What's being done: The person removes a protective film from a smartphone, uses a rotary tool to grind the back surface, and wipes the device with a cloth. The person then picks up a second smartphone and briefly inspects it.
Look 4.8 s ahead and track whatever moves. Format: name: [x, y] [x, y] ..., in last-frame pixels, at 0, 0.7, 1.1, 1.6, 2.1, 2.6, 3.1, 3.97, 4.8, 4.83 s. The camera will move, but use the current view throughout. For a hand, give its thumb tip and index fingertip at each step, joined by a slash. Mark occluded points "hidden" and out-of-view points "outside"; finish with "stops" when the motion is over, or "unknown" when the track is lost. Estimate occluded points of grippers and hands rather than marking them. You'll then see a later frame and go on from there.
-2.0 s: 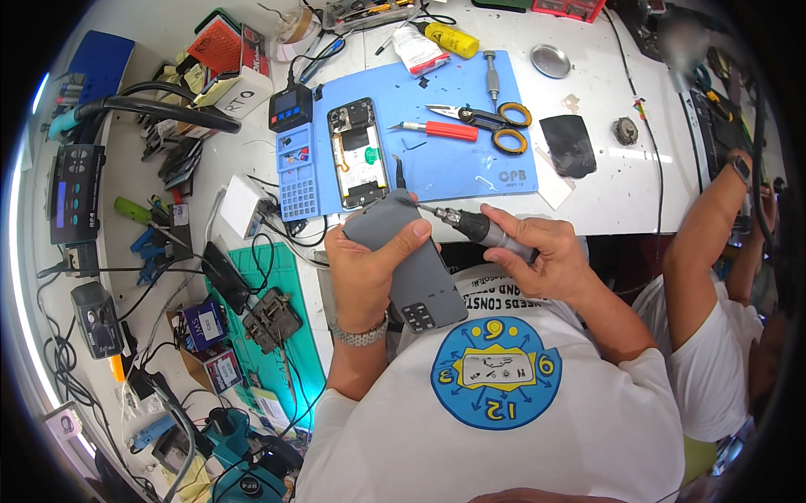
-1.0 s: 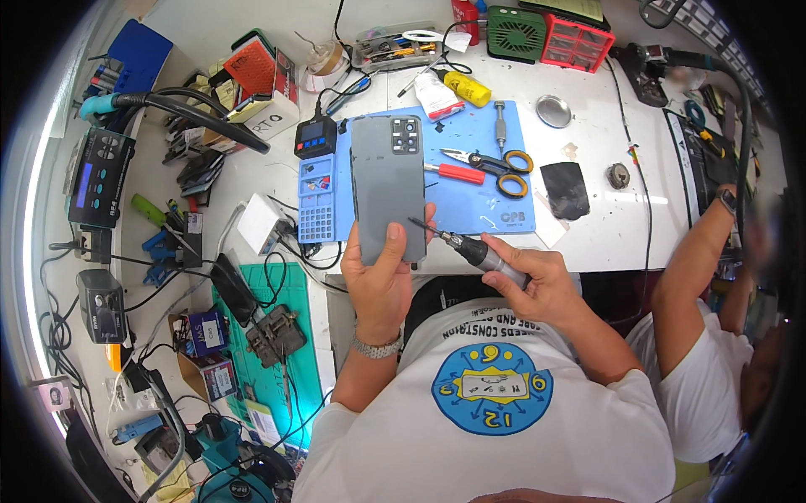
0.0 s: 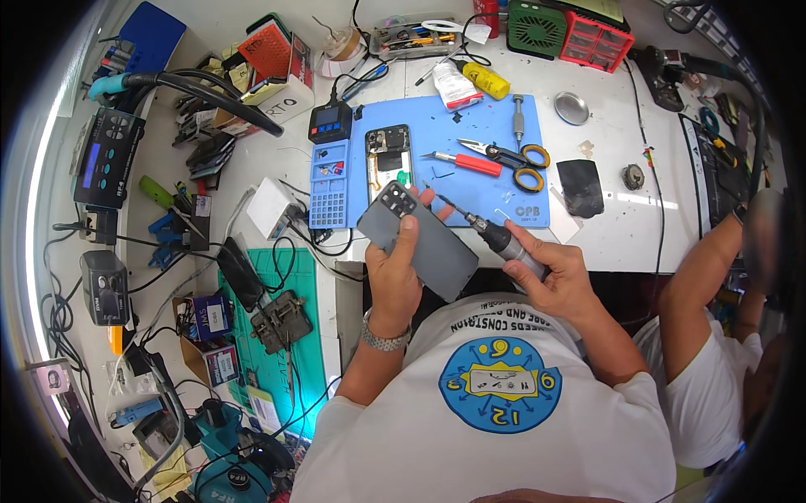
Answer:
gray phone back cover: [418, 241] [446, 266] [452, 266] [456, 267] [455, 263] [452, 266] [446, 270] [444, 267] [416, 246] [415, 244]
silver and black rotary tool: [509, 248] [501, 266] [500, 266] [501, 263] [502, 261] [502, 259] [500, 257] [500, 259] [514, 259] [510, 260]
left hand: [417, 221]/[407, 188] [442, 237]/[457, 206] [444, 236]/[461, 207] [444, 235]/[457, 205] [438, 235]/[445, 204] [434, 233]/[438, 207] [434, 233]/[430, 222] [429, 238]/[423, 223] [366, 215]/[364, 199] [370, 214]/[368, 197]
right hand: [503, 270]/[506, 224] [498, 289]/[494, 242] [499, 289]/[497, 239] [498, 287]/[497, 238] [496, 286]/[497, 236] [496, 282]/[499, 233] [496, 283]/[497, 234] [499, 284]/[497, 236] [506, 278]/[512, 228] [504, 281]/[508, 232]

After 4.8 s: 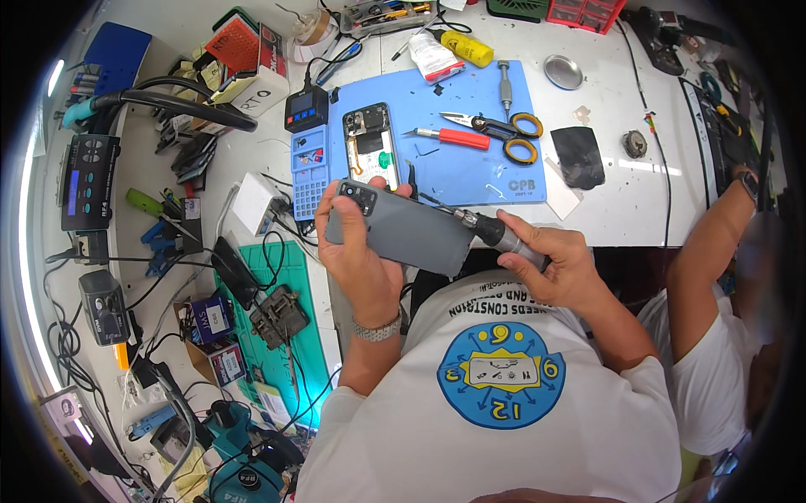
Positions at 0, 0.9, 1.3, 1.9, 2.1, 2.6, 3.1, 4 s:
gray phone back cover: [402, 229] [427, 262] [419, 276] [401, 216] [409, 220] [408, 229] [406, 223] [399, 223]
silver and black rotary tool: [506, 239] [505, 236] [509, 226] [508, 225] [494, 239] [486, 238] [483, 236] [487, 241]
left hand: [350, 201]/[349, 183] [430, 226]/[434, 208] [427, 240]/[433, 222] [359, 189]/[358, 154] [407, 202]/[385, 171] [413, 207]/[393, 188] [406, 202]/[382, 183] [389, 202]/[370, 183]
right hand: [501, 261]/[502, 209] [503, 254]/[504, 205] [508, 246]/[508, 199] [504, 254]/[505, 203] [494, 268]/[494, 211] [488, 267]/[486, 214] stops

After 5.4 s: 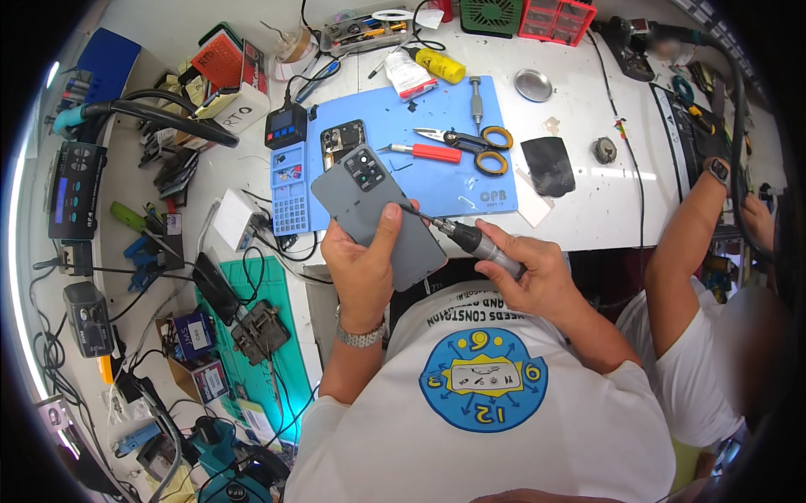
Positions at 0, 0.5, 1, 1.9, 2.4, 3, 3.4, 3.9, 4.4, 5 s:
gray phone back cover: [379, 216] [375, 220] [377, 226] [348, 212] [348, 217] [349, 217] [354, 218] [360, 219] [365, 225] [390, 207]
silver and black rotary tool: [484, 245] [482, 248] [483, 245] [480, 245] [479, 246] [479, 248] [478, 250] [478, 249] [486, 245] [591, 152]
left hand: [395, 206]/[385, 191] [393, 212]/[384, 197] [396, 219]/[386, 204] [374, 207]/[366, 190] [375, 215]/[367, 199] [377, 219]/[366, 202] [385, 223]/[369, 203] [392, 226]/[381, 208] [400, 237]/[386, 211] [422, 211]/[415, 197]
right hand: [483, 269]/[481, 223] [481, 271]/[479, 224] [481, 271]/[480, 223] [481, 270]/[480, 222] [478, 272]/[477, 224] [478, 274]/[475, 226] [478, 276]/[475, 227] [478, 276]/[474, 227] [484, 266]/[485, 218] [588, 176]/[606, 157]

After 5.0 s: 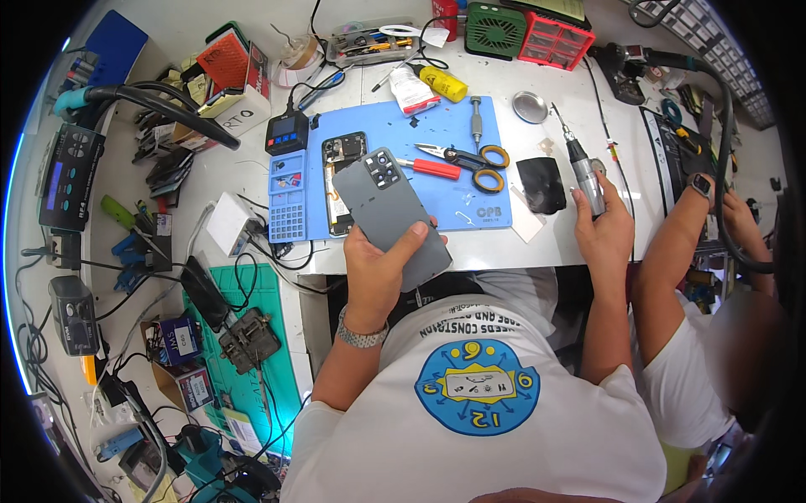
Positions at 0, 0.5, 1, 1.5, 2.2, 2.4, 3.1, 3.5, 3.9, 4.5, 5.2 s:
gray phone back cover: [392, 219] [408, 222] [408, 238] [362, 247] [382, 233] [401, 233] [429, 243] [439, 246] [452, 254] [450, 253] [431, 224]
silver and black rotary tool: [583, 172] [567, 183] [561, 180] stops
white and red glue tube: [413, 91] [413, 91] [413, 91] [413, 91] [440, 215] [467, 227] [492, 240] [534, 200] [540, 180] [533, 188] [498, 226]
left hand: [423, 224]/[415, 211] [418, 212]/[423, 206] [431, 243]/[429, 241] [358, 238]/[382, 226] [404, 227]/[394, 207] [440, 242]/[418, 218] [468, 257]/[451, 226] [467, 258]/[467, 237] [476, 270]/[482, 257] [473, 267]/[454, 226] [460, 241]/[452, 234]
right hand: [578, 195]/[595, 178] [543, 215]/[560, 192] [469, 236]/[477, 238] [437, 114]/[441, 93] [473, 235]/[470, 220] [483, 265]/[487, 240] [500, 249]/[492, 243] [532, 198]/[527, 184] [537, 166]/[535, 162] [542, 191]/[528, 170] [513, 225]/[493, 208]

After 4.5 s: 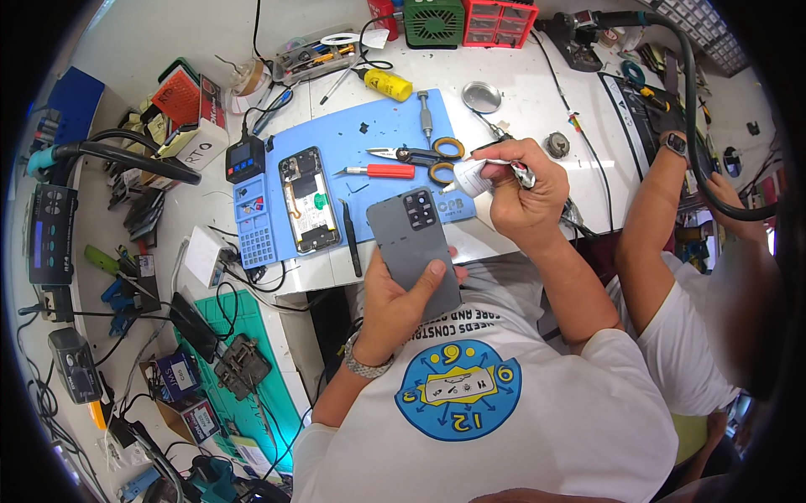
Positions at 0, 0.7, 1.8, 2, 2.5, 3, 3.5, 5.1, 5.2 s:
gray phone back cover: [414, 253] [389, 227] [338, 222] [336, 224] [341, 227] [342, 225] [343, 222] [412, 251] [413, 251]
white and red glue tube: [486, 174] [454, 219] [461, 226] [452, 221] [444, 215] [439, 227] [430, 243] [419, 248] [420, 248]
left hand: [440, 264]/[415, 225] [421, 240]/[412, 234] [256, 252]/[306, 188] [257, 250]/[309, 186] [258, 253]/[321, 184] [256, 255]/[322, 183] [257, 253]/[323, 179] [312, 244]/[405, 197] [313, 244]/[406, 199]
right hand: [500, 175]/[479, 156] [474, 215]/[448, 201] [468, 217]/[452, 208] [469, 215]/[446, 202] [459, 214]/[439, 199] [453, 227]/[431, 211] [445, 239]/[421, 225] [431, 250]/[411, 229] [431, 249]/[411, 227]

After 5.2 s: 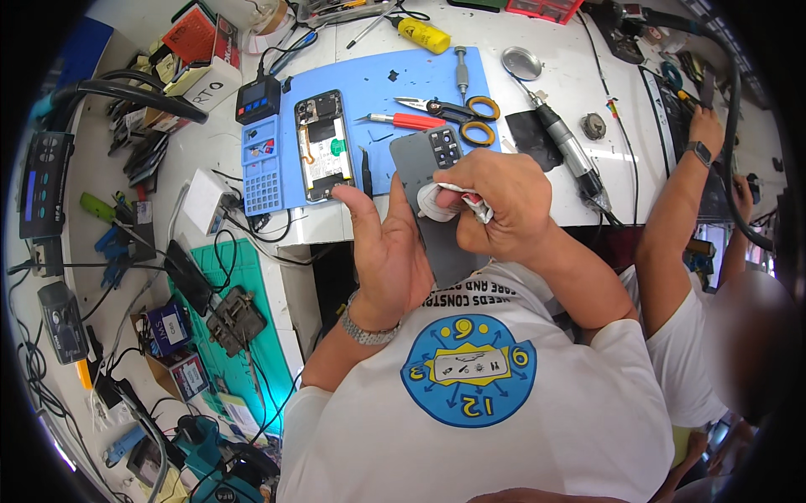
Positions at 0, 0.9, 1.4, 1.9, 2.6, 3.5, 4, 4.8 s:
gray phone back cover: [438, 205] [452, 220] [457, 222] [452, 218] [442, 213] [455, 222] [442, 213] [420, 203]
white and red glue tube: [450, 201] [455, 161] [466, 135] [483, 128] [508, 121] [472, 138] [506, 125] [499, 153]
left hand: [328, 185]/[434, 149] [339, 189]/[450, 153] [349, 198]/[459, 162] [340, 204]/[453, 163] [321, 212]/[434, 161] [347, 213]/[451, 167] [322, 219]/[433, 164] [295, 217]/[400, 149]
right hand: [458, 206]/[441, 177] [462, 165]/[451, 144] [474, 143]/[465, 117] [493, 139]/[483, 108] [526, 128]/[503, 101] [479, 148]/[468, 116] [512, 134]/[501, 101] [504, 166]/[499, 131]

